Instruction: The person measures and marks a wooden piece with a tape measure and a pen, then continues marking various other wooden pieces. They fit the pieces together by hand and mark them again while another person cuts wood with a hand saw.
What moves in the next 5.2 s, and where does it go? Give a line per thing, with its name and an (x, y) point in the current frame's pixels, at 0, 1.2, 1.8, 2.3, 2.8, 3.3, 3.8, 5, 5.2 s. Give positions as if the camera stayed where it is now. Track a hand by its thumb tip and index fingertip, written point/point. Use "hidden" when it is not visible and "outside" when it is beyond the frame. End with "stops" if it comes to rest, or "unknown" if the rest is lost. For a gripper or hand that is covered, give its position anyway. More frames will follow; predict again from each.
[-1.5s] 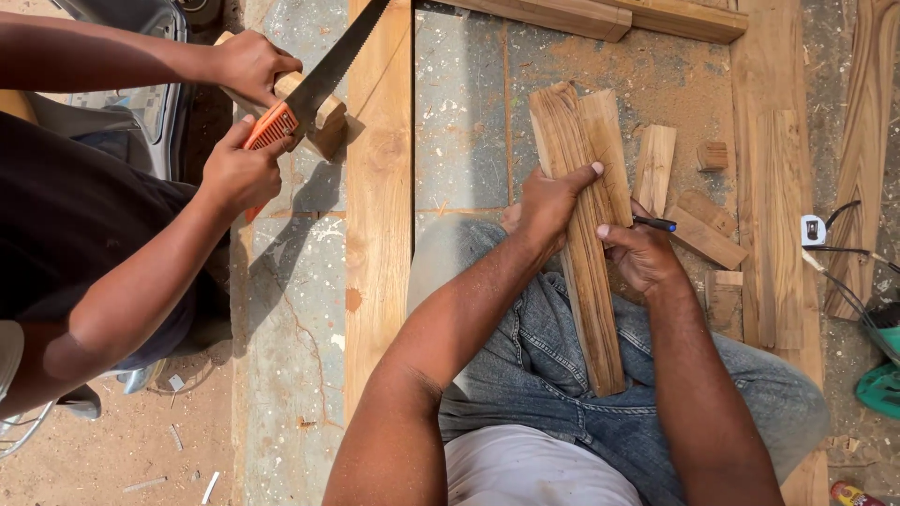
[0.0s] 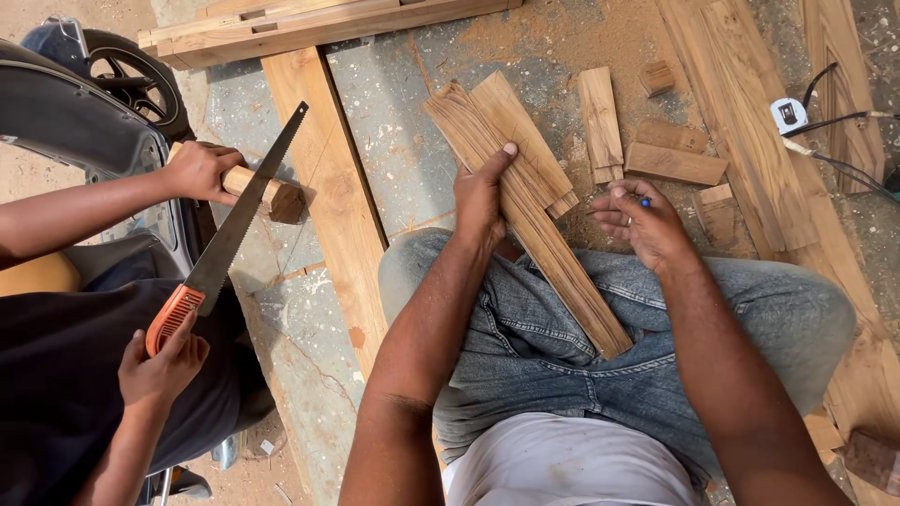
long dark-grained wooden plank: (527, 221) (524, 223) (524, 221) (523, 215) (521, 216) (523, 182) (523, 88) (485, 167) (487, 165)
short wooden plank with tenon: (525, 143) (521, 141) (522, 136) (528, 136) (528, 138) (542, 100) (621, 102) (556, 200) (556, 197)
black pen with blue ends: (638, 200) (576, 196) (567, 189) (584, 187) (576, 201) (578, 188) (678, 223) (667, 224) (667, 220)
left hand: (508, 150)/(495, 143) (506, 151)/(498, 142) (508, 149)/(499, 142) (509, 146)/(505, 139) (517, 148)/(484, 138) (581, 98)/(470, 85) (602, 127)/outside (567, 199)/(583, 141) (570, 193)/(583, 137)
right hand: (615, 193)/(610, 188) (540, 199)/(542, 172) (529, 200)/(547, 165) (541, 201)/(542, 163) (535, 209)/(548, 171) (528, 186)/(577, 146) (658, 198)/(675, 186) (637, 223)/(647, 203) (635, 220)/(647, 201)

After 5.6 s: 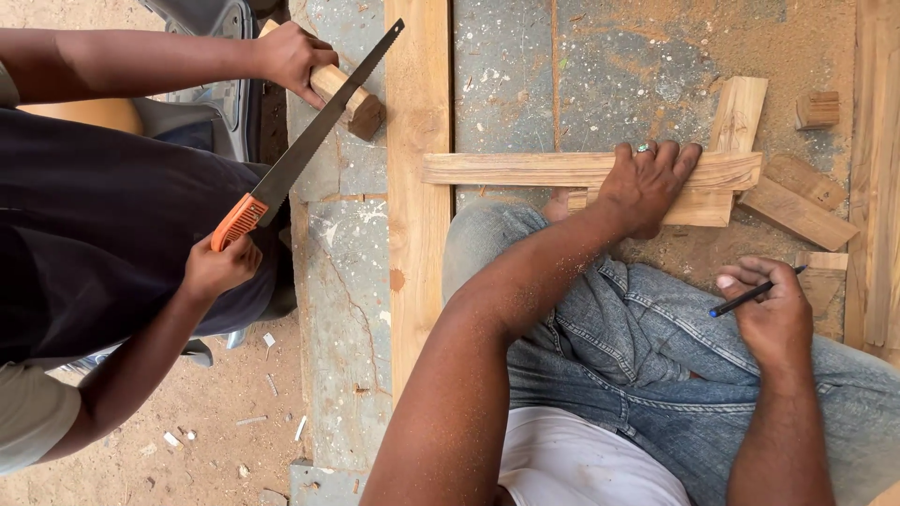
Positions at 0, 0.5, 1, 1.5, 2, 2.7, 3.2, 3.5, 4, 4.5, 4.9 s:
long dark-grained wooden plank: (592, 169) (581, 170) (579, 154) (589, 133) stops
short wooden plank with tenon: (654, 207) (653, 197) (660, 183) (655, 175) stops
black pen with blue ends: (757, 291) (739, 303) (717, 303) (700, 304) (689, 287) (675, 286) (670, 284) (656, 281) (667, 281) (671, 284) (677, 277)
left hand: (648, 224)/(692, 145) (644, 219)/(686, 142) (648, 205)/(690, 129) (653, 191)/(682, 127) (643, 198)/(652, 145) (645, 209)/(646, 166) (632, 209)/(643, 167) (624, 209)/(635, 163) (641, 203)/(652, 160) (635, 205)/(647, 162) (627, 200)/(634, 156)
right hand: (722, 277)/(742, 262) (712, 291)/(730, 274) (690, 294)/(710, 276) (671, 299)/(692, 275) (661, 292)/(683, 269) (650, 292)/(676, 265) (651, 292)/(677, 282) (645, 293)/(663, 279) (674, 303)/(676, 281) (668, 298)/(679, 285) (684, 302)/(686, 276)

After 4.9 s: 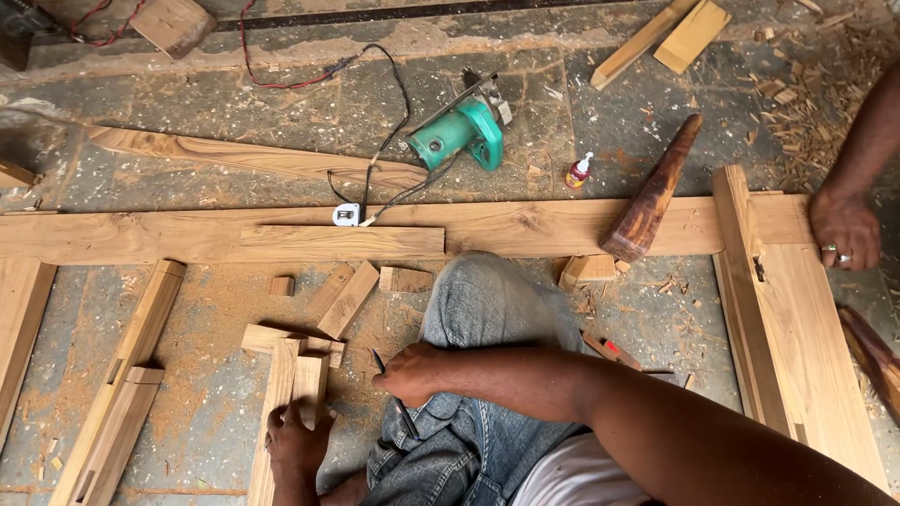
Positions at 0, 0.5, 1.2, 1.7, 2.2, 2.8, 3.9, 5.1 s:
black pen with blue ends: (395, 394) (392, 394) (392, 393) (389, 387) (538, 144) (679, 114) (497, 227) (428, 287)
long wooden piece with tapered end: (644, 41) (644, 41) (644, 41) (644, 41) (644, 41) (656, 69) (443, 105) (244, 444)
left hand: (335, 412)/(299, 401) (335, 417)/(301, 402) (334, 416)/(296, 400) (334, 416)/(299, 398) (534, 283)/(511, 256) (535, 263)/(513, 254) (471, 293)/(463, 286) (290, 416)/(315, 380)
right hand: (416, 390)/(397, 382) (413, 389)/(402, 384) (414, 394)/(398, 384) (412, 379)/(394, 376) (525, 137)/(527, 132) (656, 108)/(679, 108) (475, 232)/(451, 227) (424, 294)/(411, 280)

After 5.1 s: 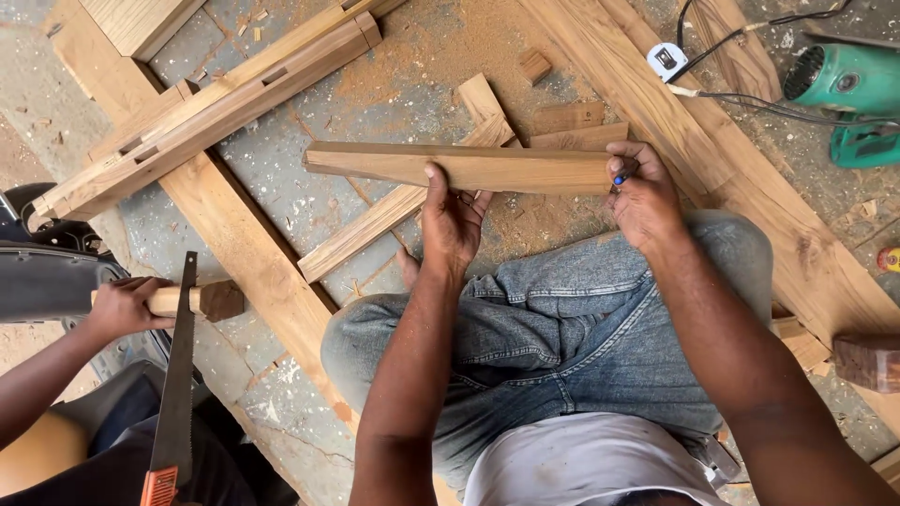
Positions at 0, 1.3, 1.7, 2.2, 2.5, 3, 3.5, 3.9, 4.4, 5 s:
black pen with blue ends: (623, 173) (647, 177) (674, 151) (662, 160) (669, 151) (612, 183) (547, 263) (539, 270) (535, 274) (550, 268)
long wooden piece with tapered end: (464, 167) (495, 176) (494, 173) (491, 166) (494, 165) (449, 154) (443, 154) (431, 141) (457, 155) (475, 157)
left hand: (427, 167)/(460, 157) (440, 188)/(447, 166) (436, 170)/(444, 170) (419, 173)/(445, 177) (425, 172)/(452, 175) (412, 173)/(425, 149) (442, 169)/(433, 136) (428, 166)/(418, 142) (441, 175)/(442, 152) (437, 177)/(464, 158)
right hand: (612, 176)/(616, 152) (637, 179)/(664, 142) (655, 143)/(653, 145) (642, 146)/(641, 148) (658, 136)/(647, 141) (592, 192)/(589, 193) (528, 263)/(539, 254) (521, 266)/(538, 264) (517, 275)/(519, 255) (528, 262)/(519, 250)

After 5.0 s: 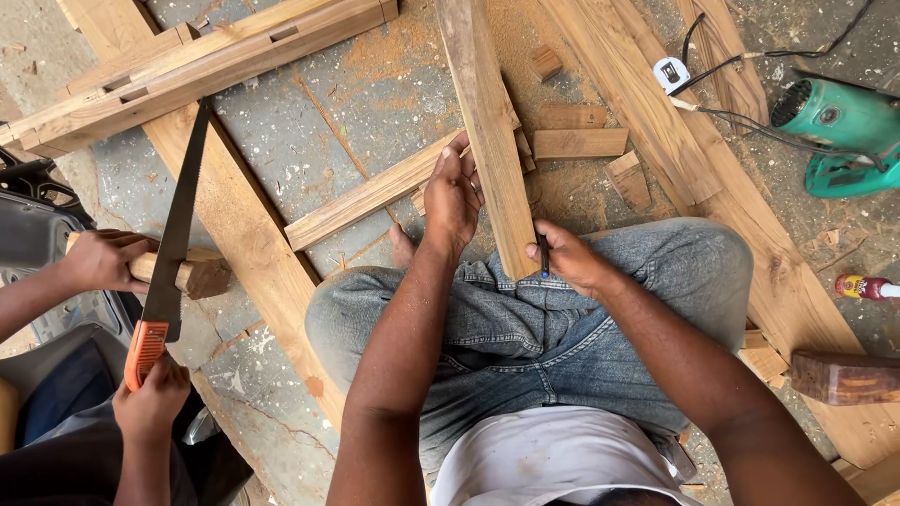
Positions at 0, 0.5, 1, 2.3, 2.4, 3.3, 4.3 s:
short wooden plank with tenon: (471, 174) (471, 174) (471, 174) (471, 174) (469, 169) (519, 134) (435, 185)
black pen with blue ends: (543, 254) (563, 247) (549, 255) (524, 168) (524, 166) (634, 111) (511, 228)
long wooden piece with tapered end: (488, 129) (495, 134) (491, 139) (366, 146) (378, 144) (400, 140) (391, 137)
left hand: (444, 148)/(472, 132) (455, 148)/(481, 133) (480, 154)/(486, 154) (345, 141)/(341, 118) (361, 140)/(352, 115) (392, 141)/(382, 114) (422, 151)/(370, 119)
right hand: (523, 246)/(513, 234) (538, 240)/(516, 228) (531, 243)/(519, 238) (497, 165)/(520, 166) (503, 165)/(524, 167) (603, 122)/(621, 87) (493, 239)/(504, 195)

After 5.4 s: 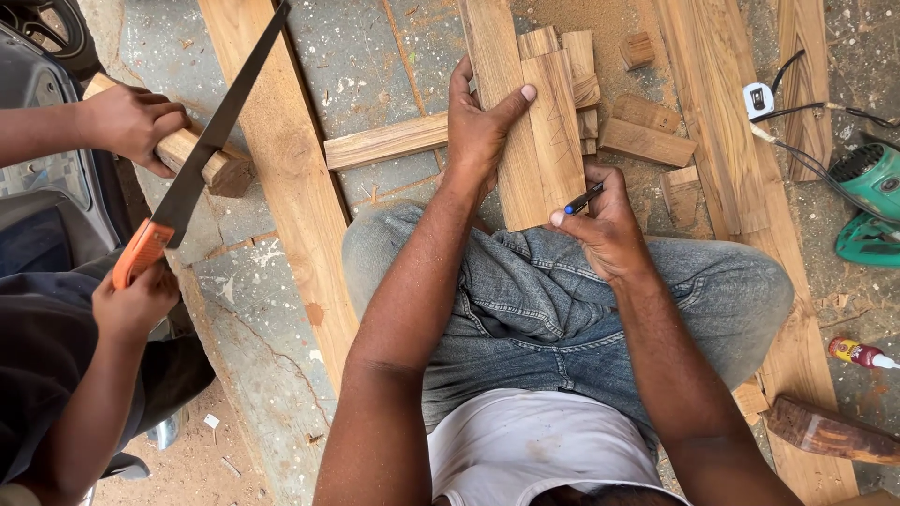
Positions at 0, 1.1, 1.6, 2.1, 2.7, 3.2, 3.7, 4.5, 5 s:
short wooden plank with tenon: (553, 124) (567, 116) (554, 118) (558, 119) (558, 113) (560, 114) (553, 125) (577, 199) (562, 243)
black pen with blue ends: (585, 198) (602, 188) (582, 197) (615, 203) (605, 203) (605, 205) (600, 222) (657, 203) (634, 219)
long wooden piece with tapered end: (503, 91) (514, 70) (486, 57) (498, 82) (491, 81) (491, 85) (507, 93) (632, 97) (637, 193)
left hand: (529, 91)/(478, 53) (531, 81)/(498, 53) (532, 96)/(488, 59) (531, 89)/(492, 59) (520, 84)/(492, 74) (523, 83)/(493, 75) (538, 94)/(492, 42) (599, 172)/(607, 115) (599, 235)/(622, 172)
right hand: (556, 212)/(578, 172) (567, 207)/(586, 159) (555, 208)/(590, 159) (603, 191)/(592, 168) (568, 207)/(604, 153) (568, 206)/(603, 152) (577, 236)/(588, 182) (613, 195)/(663, 168) (600, 273)/(622, 204)

